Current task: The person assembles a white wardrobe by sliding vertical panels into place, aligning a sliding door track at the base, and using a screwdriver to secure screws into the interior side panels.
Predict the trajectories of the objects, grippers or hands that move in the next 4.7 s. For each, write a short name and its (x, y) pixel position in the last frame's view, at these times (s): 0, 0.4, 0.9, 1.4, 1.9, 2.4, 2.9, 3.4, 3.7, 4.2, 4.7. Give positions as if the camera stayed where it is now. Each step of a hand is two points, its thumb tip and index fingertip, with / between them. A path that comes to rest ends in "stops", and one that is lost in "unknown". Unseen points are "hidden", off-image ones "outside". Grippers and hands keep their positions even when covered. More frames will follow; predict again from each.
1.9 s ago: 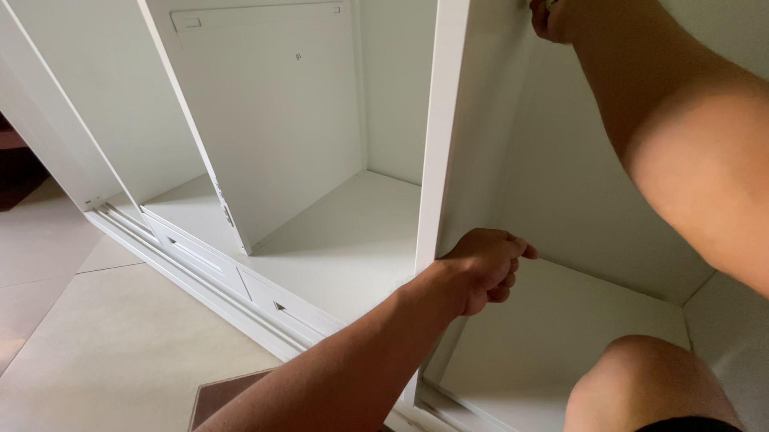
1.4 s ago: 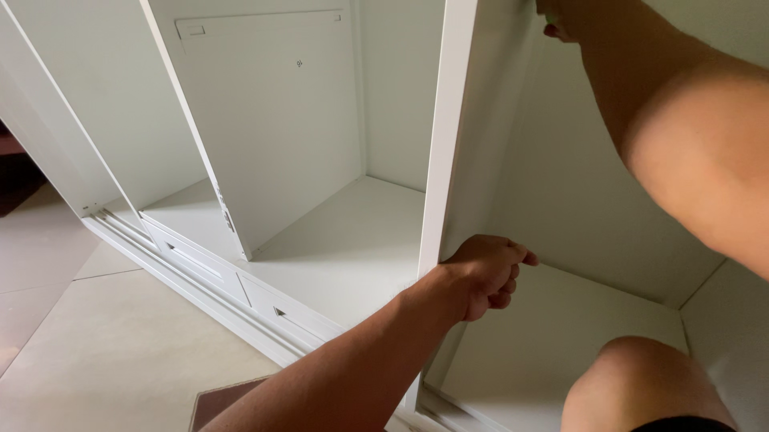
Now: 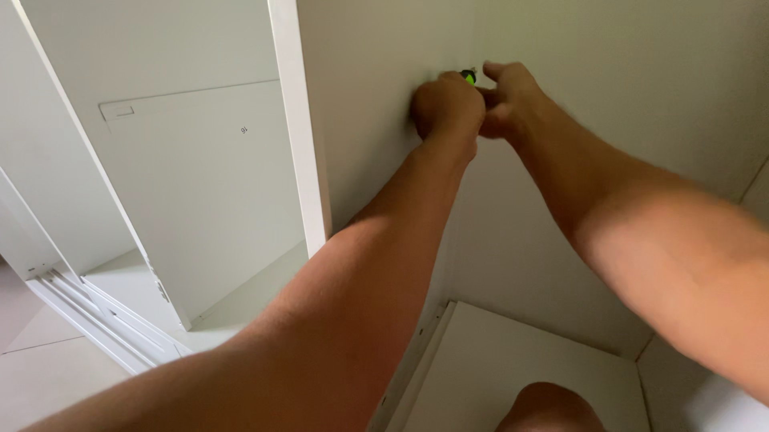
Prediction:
green and black screwdriver: (469, 78) (464, 80) (466, 77) (468, 90) (467, 94) (467, 99) (465, 100) (462, 103) (461, 104) (461, 104) (476, 84)
left hand: (472, 71)/(467, 105) (472, 73)/(471, 105) (468, 70)/(468, 108) (473, 84)/(464, 118) (461, 80)/(460, 112) (475, 99)/(469, 128) (465, 101)/(469, 137) (465, 103)/(465, 139) (466, 104)/(464, 138) (464, 108)/(464, 143) (494, 85)/(465, 105)
right hand: (483, 66)/(463, 88) (470, 57)/(458, 76) (473, 65)/(456, 82) (474, 68)/(460, 93) (463, 69)/(447, 87) (470, 70)/(464, 87) (474, 76)/(466, 88) (468, 83)/(458, 94) (467, 85)/(458, 94) (469, 84)/(462, 90) (479, 70)/(470, 77)

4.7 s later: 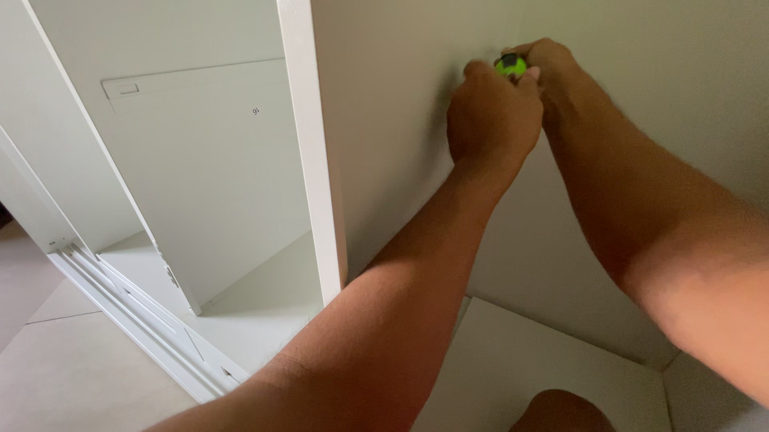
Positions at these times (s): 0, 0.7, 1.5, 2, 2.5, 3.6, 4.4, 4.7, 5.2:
green and black screwdriver: (511, 66) (502, 73) (506, 83) (500, 87) (495, 91) (483, 141) (496, 356) (508, 357) (506, 357)
left hand: (533, 69)/(497, 90) (523, 70)/(491, 97) (529, 93)/(493, 106) (521, 98)/(501, 117) (511, 93)/(498, 130) (494, 149)/(480, 182) (500, 363)/(491, 404) (515, 365)/(501, 403) (510, 367)/(496, 403)
right hand: (514, 48)/(503, 57) (503, 48)/(487, 68) (503, 50)/(497, 70) (510, 62)/(488, 87) (532, 42)/(496, 87) (521, 145)/(517, 159) (524, 288)/(543, 300) (530, 302)/(535, 300) (526, 302)/(531, 302)

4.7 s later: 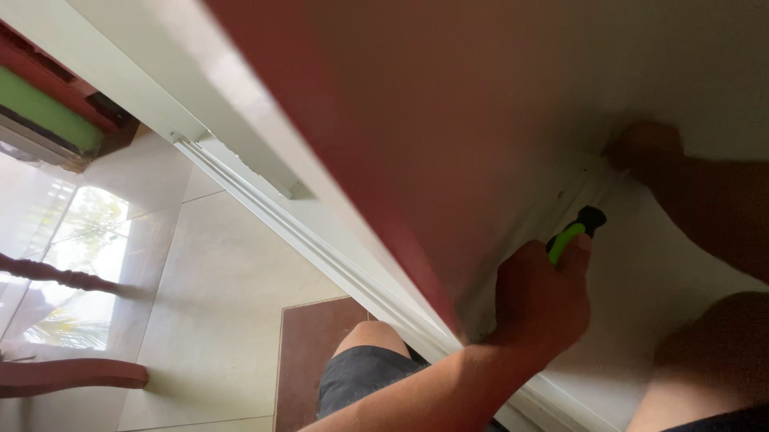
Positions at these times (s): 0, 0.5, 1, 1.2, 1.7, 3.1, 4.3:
green and black screwdriver: (579, 229) (575, 229) (620, 170) (599, 153) (594, 143) hidden hidden
left hand: (586, 239)/(564, 276) (579, 241)/(557, 277) (600, 183)/(624, 221) (586, 164)/(620, 203) (568, 155)/(611, 175) unknown
right hand: (621, 157)/(629, 154) (616, 159)/(623, 157) (637, 173)/(639, 177) (664, 196)/(667, 200) (604, 238)/(611, 243) unknown

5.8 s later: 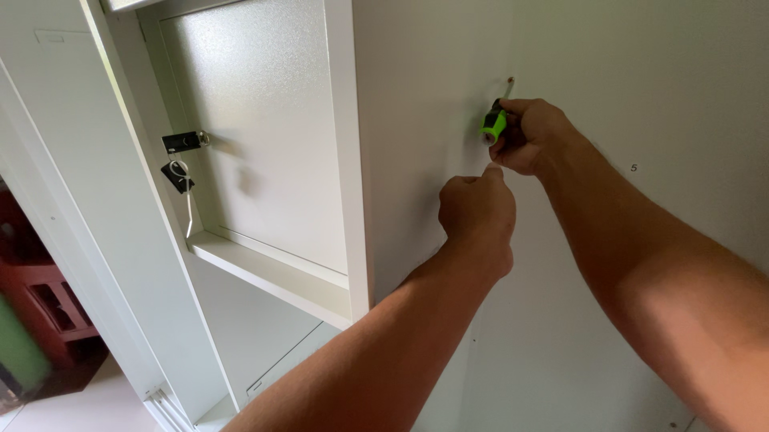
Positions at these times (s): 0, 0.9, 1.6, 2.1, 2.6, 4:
green and black screwdriver: (496, 119) (509, 95) (507, 83) hidden hidden (513, 86)
left hand: (496, 169)/(498, 188) (530, 101)/(494, 123) (514, 107)/(506, 111) (519, 83)/(502, 104) (514, 72)/(498, 95) (522, 80)/(509, 115)
right hand: (505, 100)/(500, 111) (514, 76)/(510, 82) (506, 68)/(493, 78) (507, 70)/(490, 75) (502, 72)/(484, 80) (512, 75)/(496, 87)

